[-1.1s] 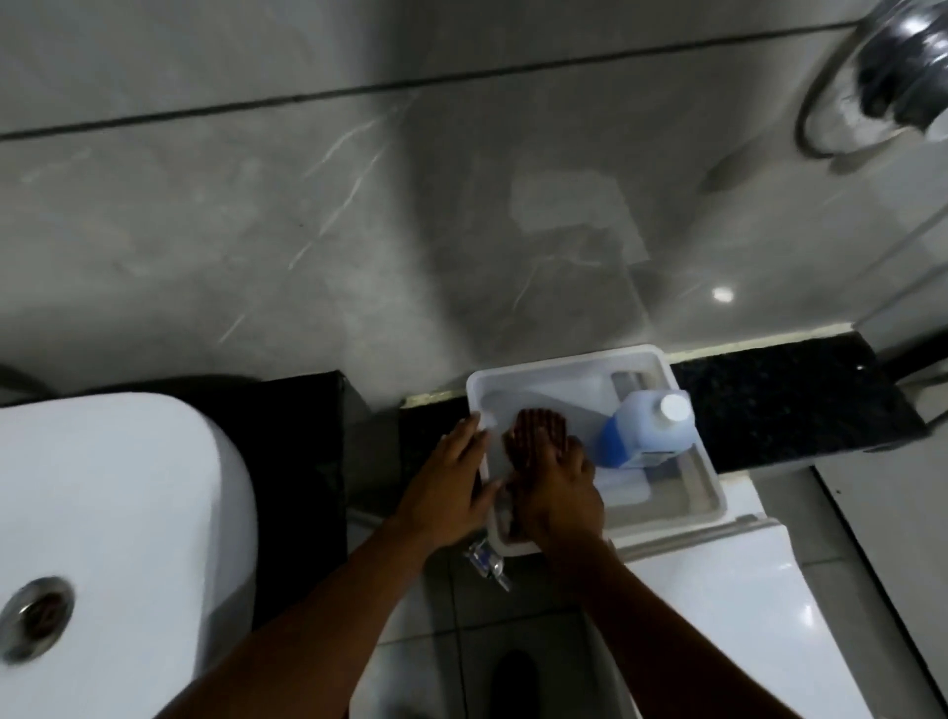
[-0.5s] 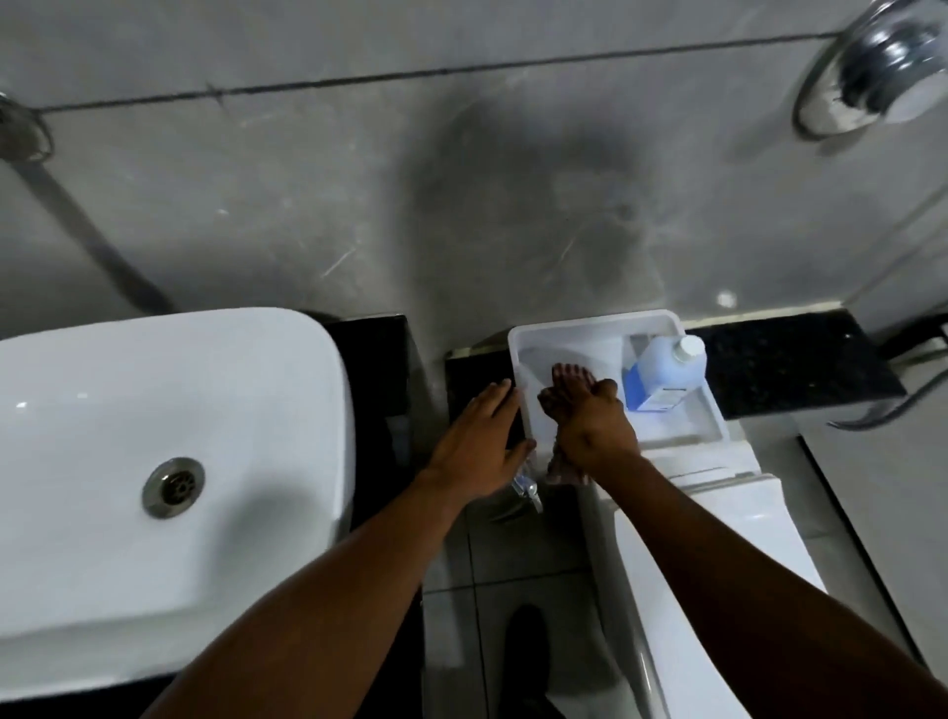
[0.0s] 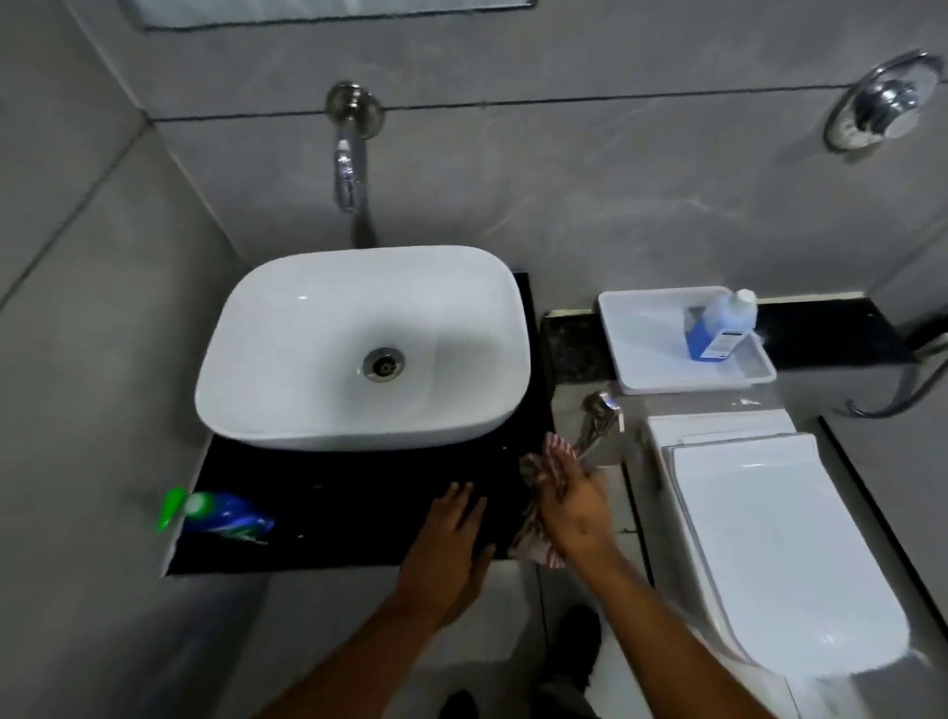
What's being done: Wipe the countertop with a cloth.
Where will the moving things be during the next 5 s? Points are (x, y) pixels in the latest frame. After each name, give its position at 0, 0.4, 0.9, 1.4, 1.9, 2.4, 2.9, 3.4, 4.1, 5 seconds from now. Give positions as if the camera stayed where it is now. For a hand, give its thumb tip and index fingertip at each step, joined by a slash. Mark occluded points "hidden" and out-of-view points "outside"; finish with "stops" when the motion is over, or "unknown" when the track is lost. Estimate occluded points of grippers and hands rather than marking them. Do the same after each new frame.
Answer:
red and white checked cloth: (545, 501) (517, 484) (406, 502) (354, 515) (300, 503) (225, 515) (286, 550) (363, 542) (499, 494) (634, 345)
blue soap bottle with green pump: (225, 516) (225, 516) (225, 516) (225, 516) (188, 537) (156, 580) (189, 519) (239, 486) (233, 499) (233, 499)
left hand: (491, 546)/(483, 504) (409, 543)/(400, 500) (371, 554)/(362, 510) (264, 581)/(226, 560) (210, 556)/(178, 524) (175, 606)/(137, 567) (197, 554)/(172, 513) (230, 530)/(207, 482) (450, 535)/(442, 498) (546, 485)/(540, 443)
right hand: (542, 475)/(551, 445) (500, 475)/(535, 439) (391, 515)/(406, 464) (347, 543)/(347, 486) (289, 522)/(278, 479) (234, 552)/(200, 512) (302, 579)/(260, 547) (367, 571)/(361, 519) (491, 501)/(495, 455) (622, 342)/(628, 328)

